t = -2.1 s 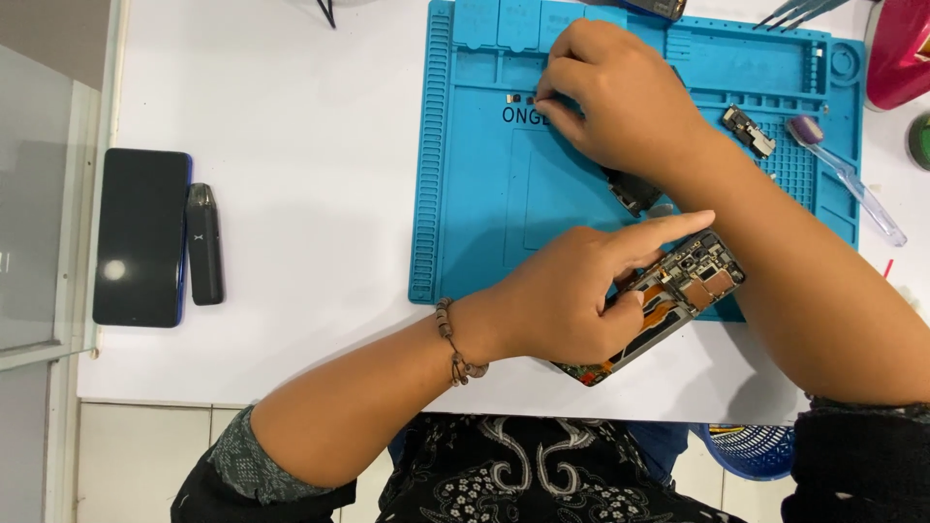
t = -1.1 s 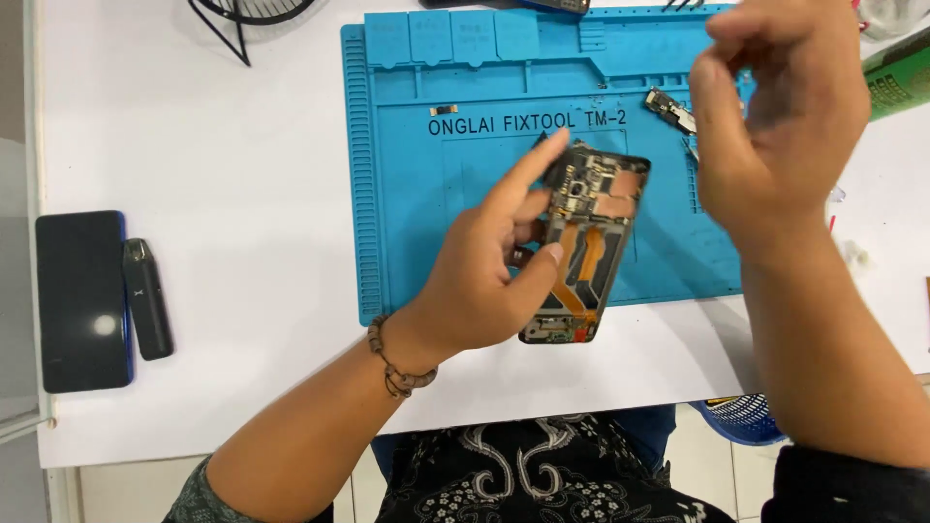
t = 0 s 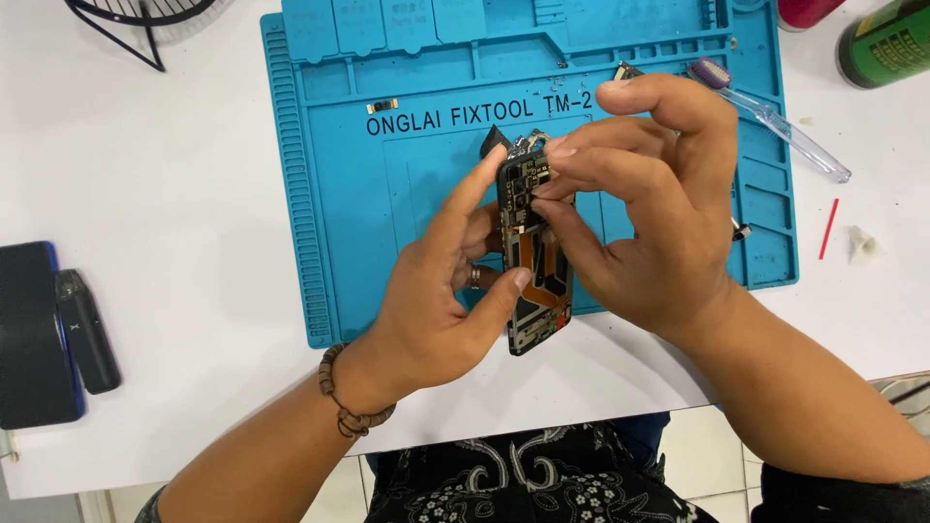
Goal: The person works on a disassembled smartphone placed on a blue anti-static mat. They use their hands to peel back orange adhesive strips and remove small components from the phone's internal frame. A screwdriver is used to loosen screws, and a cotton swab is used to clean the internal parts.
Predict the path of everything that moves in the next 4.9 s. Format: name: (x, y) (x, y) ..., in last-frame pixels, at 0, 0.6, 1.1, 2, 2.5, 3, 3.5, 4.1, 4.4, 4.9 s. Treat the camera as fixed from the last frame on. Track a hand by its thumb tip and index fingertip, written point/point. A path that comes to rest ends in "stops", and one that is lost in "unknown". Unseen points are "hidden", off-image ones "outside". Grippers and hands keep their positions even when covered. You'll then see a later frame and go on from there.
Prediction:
disassembled smartphone: (536, 254) (537, 255) (540, 259) (524, 301) (521, 298) (513, 297) (523, 266) (533, 261) stops
small square camera module: hidden hidden hidden (451, 62) (369, 80) stops
left hand: (525, 270)/(497, 151) (529, 280)/(508, 162) (532, 284)/(514, 164) (496, 296)/(509, 175) (492, 289)/(505, 171) (487, 285)/(496, 163) (503, 266)/(492, 150) (517, 270)/(499, 163) (517, 275)/(498, 162) (521, 278)/(504, 169)
right hand: (554, 166)/(564, 157) (560, 177)/(563, 162) (555, 192)/(569, 165) (459, 54)/outside (384, 56)/(344, 42) (378, 47)/(350, 23) (554, 168)/(591, 147) (556, 174)/(564, 168) stops

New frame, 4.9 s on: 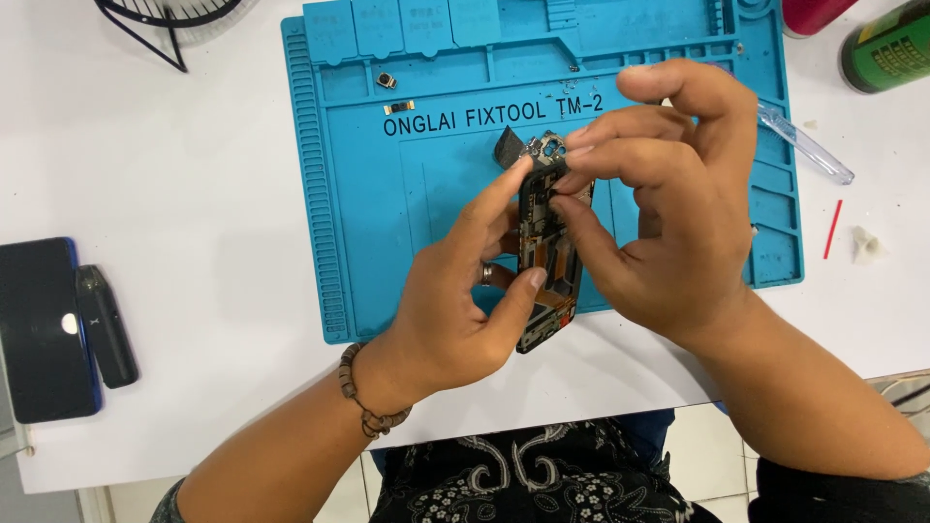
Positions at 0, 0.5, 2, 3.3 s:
disassembled smartphone: (551, 259) (554, 261) (537, 301) (539, 302)
left hand: (538, 273)/(523, 166) (543, 276)/(530, 169) (520, 301)/(530, 181) (522, 299)/(537, 187)
right hand: (573, 169)/(583, 163) (564, 185)/(582, 150) (412, 53)/(371, 26) (398, 74)/(408, 65)

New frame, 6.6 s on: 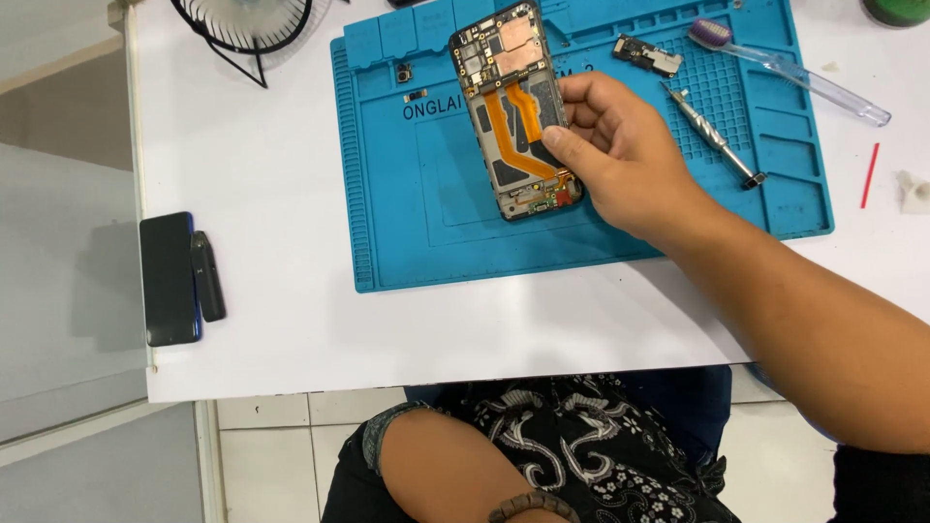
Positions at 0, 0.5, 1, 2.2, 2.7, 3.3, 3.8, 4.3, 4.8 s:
disassembled smartphone: (516, 112) (514, 122) (523, 110) (517, 128) (499, 184) (536, 220) (544, 222) stops
right hand: (547, 134)/(534, 108) (546, 138)/(533, 109) (555, 130)/(544, 98) (554, 149)/(538, 120) (533, 173)/(532, 176) (563, 150)/(590, 118) (563, 153)/(597, 117) (564, 151)/(596, 124) (559, 160)/(599, 100)

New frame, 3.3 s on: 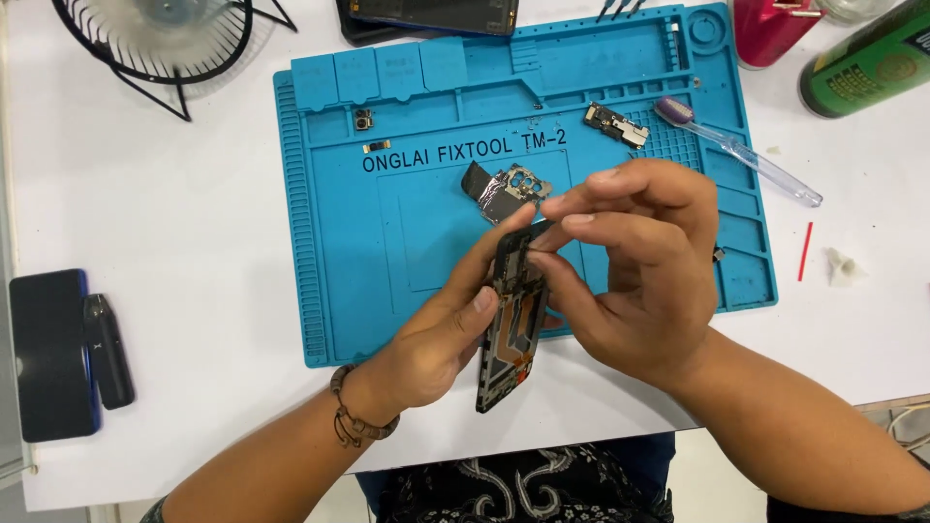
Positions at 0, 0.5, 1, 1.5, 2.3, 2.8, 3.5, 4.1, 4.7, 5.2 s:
disassembled smartphone: (513, 317) (521, 319) (521, 319) (521, 315) (521, 309) (519, 308) (530, 314) (528, 316) (486, 326) (451, 387)
tiny black phone component: hidden hidden hidden hidden hidden hidden hidden hidden (564, 198) (393, 113)
left hand: (489, 289)/(527, 212) (505, 311)/(528, 224) (514, 317)/(525, 223) (516, 323)/(521, 224) (522, 335)/(517, 227) (523, 334)/(512, 221) (537, 344)/(524, 229) (530, 339)/(519, 226) (463, 302)/(494, 210) (440, 366)/(516, 268)
right hand: (542, 244)/(579, 228) (542, 249)/(587, 230) (543, 245)/(585, 234) (537, 254)/(586, 205) (543, 267)/(571, 198) (552, 269)/(578, 200) (545, 271)/(572, 192) (547, 269)/(578, 196) (575, 195)/(617, 133) (410, 96)/(394, 67)

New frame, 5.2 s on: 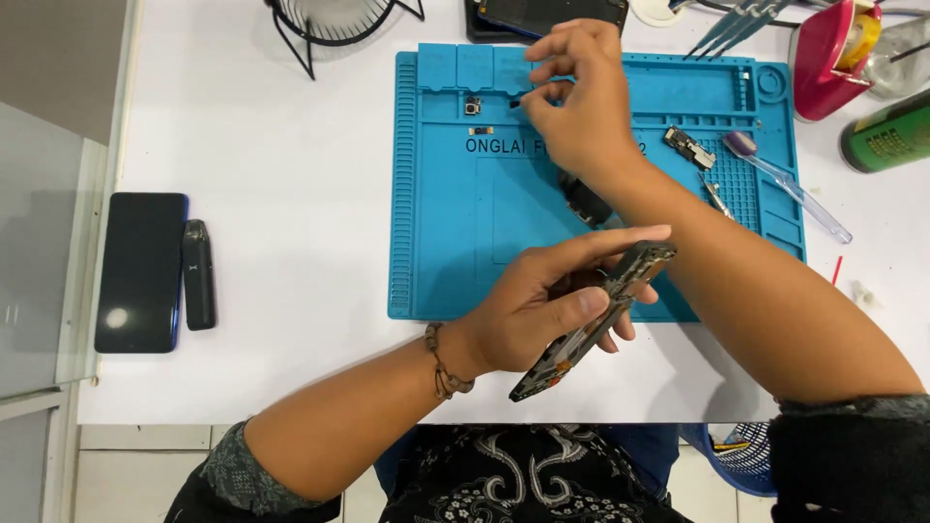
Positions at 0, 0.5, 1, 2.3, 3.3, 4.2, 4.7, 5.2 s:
disassembled smartphone: (593, 323) (569, 293) (579, 255) (590, 255) (592, 255) (587, 255) stops
silver precision screwdriver: (718, 199) (718, 199) (718, 199) (718, 199) (718, 199) (718, 199) (729, 226) (736, 164)
left hand: (604, 296)/(656, 232) (553, 247)/(629, 202) (550, 219)/(604, 187) (565, 220)/(610, 204) (568, 216)/(620, 206) (597, 227)/(601, 209) (562, 208)/(594, 196) (553, 204)/(601, 188)
right hand: (532, 91)/(533, 63) (522, 82)/(512, 62) (661, 211)/(673, 193) (605, 253)/(611, 233) (601, 283)/(591, 242) (750, 154)/(774, 142) (735, 225)/(742, 222) (748, 174)/(742, 145)

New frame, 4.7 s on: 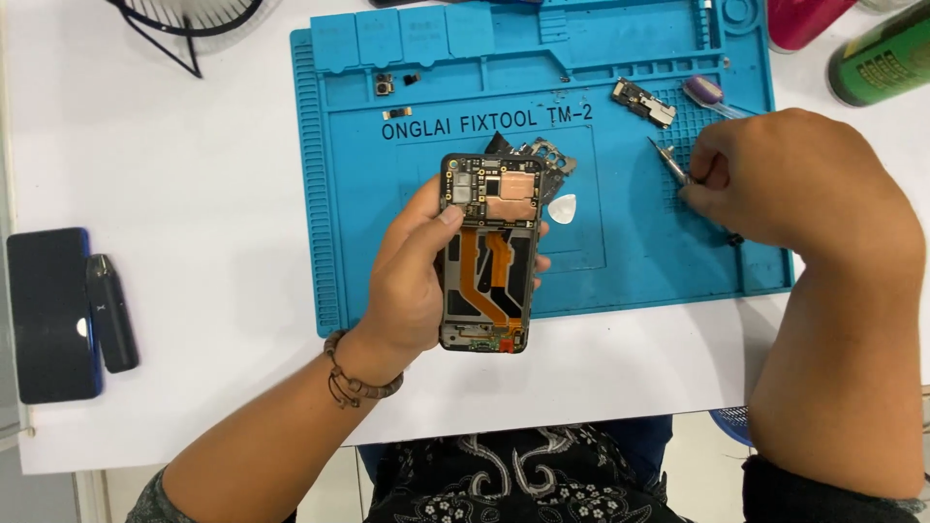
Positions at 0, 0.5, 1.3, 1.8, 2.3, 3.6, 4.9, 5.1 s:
disassembled smartphone: (490, 253) (492, 251) (512, 238) (524, 245) (526, 246) (524, 250) stops
silver precision screwdriver: (692, 189) (668, 126) (674, 173) (605, 203) (589, 213) (565, 227) (566, 224) (572, 221)
left hand: (457, 206)/(506, 182) (444, 203)/(513, 172) (474, 203)/(498, 162) (483, 215)/(503, 169) (485, 220)/(503, 173) (487, 223)/(500, 175) (487, 219)/(506, 172) (487, 220)/(509, 173)
right hand: (697, 187)/(707, 183) (684, 137)/(677, 100) (652, 176)/(666, 157) (585, 217)/(657, 146) (564, 225)/(618, 165) (510, 278)/(573, 214) (560, 225)/(582, 222) (533, 264)/(598, 211)

